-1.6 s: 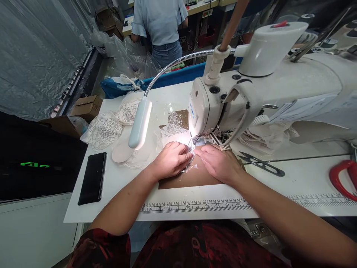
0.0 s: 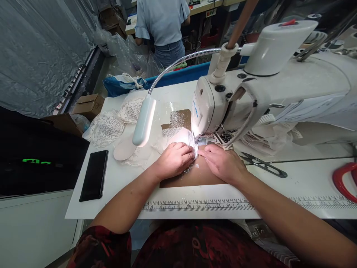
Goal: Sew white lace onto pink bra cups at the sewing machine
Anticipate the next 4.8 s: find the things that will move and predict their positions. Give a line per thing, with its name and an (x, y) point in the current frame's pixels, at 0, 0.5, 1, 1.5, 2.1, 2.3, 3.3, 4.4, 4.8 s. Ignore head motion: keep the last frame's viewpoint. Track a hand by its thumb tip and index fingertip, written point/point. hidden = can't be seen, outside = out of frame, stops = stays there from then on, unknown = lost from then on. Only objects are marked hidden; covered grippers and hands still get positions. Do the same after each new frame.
pink bra cup with white lace: (181, 141) (181, 139) (180, 137) (179, 135) (173, 129) (167, 129) (169, 131) stops
pink bra cup with white lace: (126, 150) (126, 150) (126, 150) (126, 150) (126, 150) (126, 150) (125, 225) (197, 171) (196, 170)
left hand: (194, 160)/(196, 156) (195, 160)/(198, 155) (194, 157)/(197, 151) (192, 157)/(196, 152) (187, 147)/(188, 138) (182, 143)/(183, 135) (114, 196)/(107, 191) (191, 155)/(191, 149) (196, 164)/(196, 150)
right hand: (208, 156)/(198, 153) (207, 154)/(197, 150) (208, 152)/(198, 147) (207, 154)/(197, 151) (204, 154)/(196, 149) (204, 154)/(196, 149) (205, 155)/(197, 152) (204, 159)/(201, 161) (203, 158)/(198, 150)

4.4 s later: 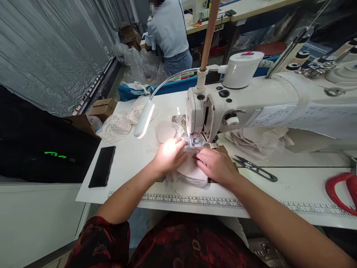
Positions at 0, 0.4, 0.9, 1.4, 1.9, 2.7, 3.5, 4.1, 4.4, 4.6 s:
pink bra cup with white lace: (191, 168) (190, 168) (185, 164) (181, 160) (180, 159) (179, 157) (179, 156) (178, 154) stops
left hand: (186, 153)/(187, 148) (191, 162)/(192, 151) (189, 159)/(191, 144) (189, 163)/(193, 152) (190, 163)/(192, 155) (186, 162)/(194, 157) (186, 156)/(191, 151) (187, 158)/(194, 152) (187, 155)/(194, 149) (187, 154)/(194, 148)
right hand: (199, 159)/(197, 161) (198, 158)/(194, 151) (197, 156)/(195, 148) (203, 151)/(197, 150) (203, 155)/(195, 153) (204, 154)/(195, 153) (203, 153)/(194, 149) (202, 154)/(194, 151) stops

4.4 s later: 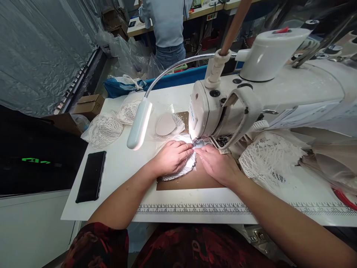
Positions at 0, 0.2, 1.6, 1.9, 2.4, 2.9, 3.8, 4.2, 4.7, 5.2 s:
pink bra cup with white lace: (179, 157) (180, 156) (176, 147) (177, 145) (176, 145) (177, 146) (176, 145) stops
left hand: (189, 159)/(195, 151) (189, 158)/(195, 150) (188, 164)/(193, 155) (188, 156)/(184, 158) (188, 160)/(189, 156) (190, 163)/(194, 153) (184, 163)/(192, 160) (184, 163)/(193, 162) (184, 163)/(193, 162) (189, 158)/(194, 151)
right hand: (203, 155)/(195, 151) (202, 154)/(195, 151) (204, 156)/(194, 152) (205, 155)/(195, 151) (204, 159)/(192, 154) (206, 158)/(195, 153) (205, 166)/(193, 164) (205, 167)/(194, 165) (205, 166)/(194, 164) (205, 165)/(197, 166)

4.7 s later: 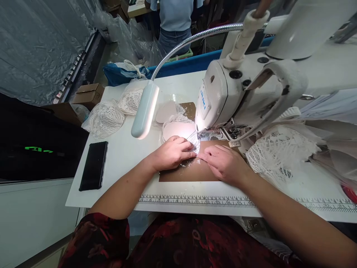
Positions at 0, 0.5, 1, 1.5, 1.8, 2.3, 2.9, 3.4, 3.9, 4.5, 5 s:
pink bra cup with white lace: (180, 137) (179, 135) (178, 132) (176, 129) (175, 129) (183, 151) (183, 148) (180, 144) (175, 136) (175, 132) (167, 132)
left hand: (188, 156)/(197, 155) (193, 150)/(198, 143) (192, 148)/(198, 144) (190, 144)/(198, 137) (193, 147)/(193, 136) (197, 160)/(198, 151) (197, 158)/(200, 145) (194, 152)/(199, 145) (189, 142)/(196, 136) (191, 141)/(190, 132) (185, 139)/(184, 131)
right hand: (209, 159)/(198, 156) (209, 158)/(201, 159) (212, 152)/(201, 149) (213, 150)/(200, 144) (213, 150)/(200, 144) (215, 151)/(204, 146) (209, 157)/(203, 156) (210, 158)/(204, 158) (204, 153)/(198, 148) (201, 155)/(197, 145) (249, 173)/(240, 158)

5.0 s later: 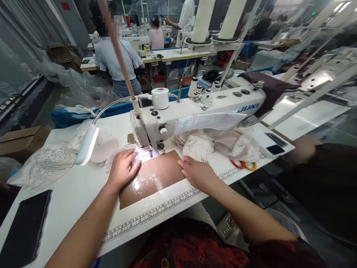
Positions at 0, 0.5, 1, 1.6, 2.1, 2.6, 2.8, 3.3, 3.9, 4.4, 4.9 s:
pink bra cup with white lace: (123, 159) (123, 160) (117, 164) (131, 188) (126, 185) (131, 193) (132, 194) (132, 198) (130, 198) (129, 200) (130, 202)
black thread snips: hidden (193, 159) (183, 162) (186, 170) (217, 154) (210, 165) (207, 170) (149, 167) (148, 173) stops
white lace and mesh fabric: (199, 147) (199, 147) (199, 147) (199, 147) (206, 146) (205, 156) stops
left hand: (140, 160)/(139, 154) (135, 161)/(136, 160) (130, 166)/(131, 167) (134, 191)/(139, 190) (126, 174)/(125, 162) (135, 177)/(135, 173) (139, 178)/(137, 175) (142, 177)/(143, 178) (141, 178)/(145, 175) (143, 180)/(143, 182) (144, 180)/(147, 178)
right hand: (185, 171)/(180, 163) (204, 165)/(200, 160) (198, 172)/(188, 164) (198, 173)/(189, 168) (212, 155)/(215, 151) unknown

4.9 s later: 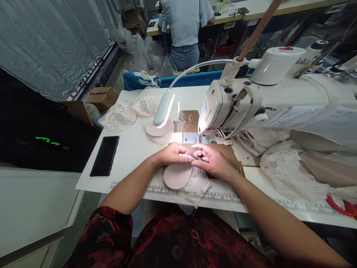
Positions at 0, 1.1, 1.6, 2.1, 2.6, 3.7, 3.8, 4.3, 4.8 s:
pink bra cup with white lace: (160, 130) (160, 130) (160, 130) (160, 130) (166, 146) (175, 171) (177, 171) stops
pink bra cup with white lace: (181, 176) (190, 185) (189, 183) (191, 181) (194, 184) (204, 189) stops
black thread snips: (197, 157) (203, 163) (202, 161) (201, 157) (198, 181) (201, 152) (200, 151) (195, 154) (195, 154)
left hand: (195, 162)/(195, 160) (195, 164)/(196, 161) (195, 164)/(197, 162) (195, 165)/(196, 164) (175, 140)/(174, 129) (193, 161)/(191, 159) (193, 159)/(191, 159) (192, 157)/(191, 158) (193, 158)/(185, 162)
right hand: (193, 160)/(190, 149) (196, 167)/(196, 168) (198, 165)/(194, 163) (199, 159)/(196, 157) (203, 181)/(203, 185) (193, 156)/(189, 152) (197, 152)/(190, 149) (195, 157)/(191, 155) (196, 156)/(194, 157)

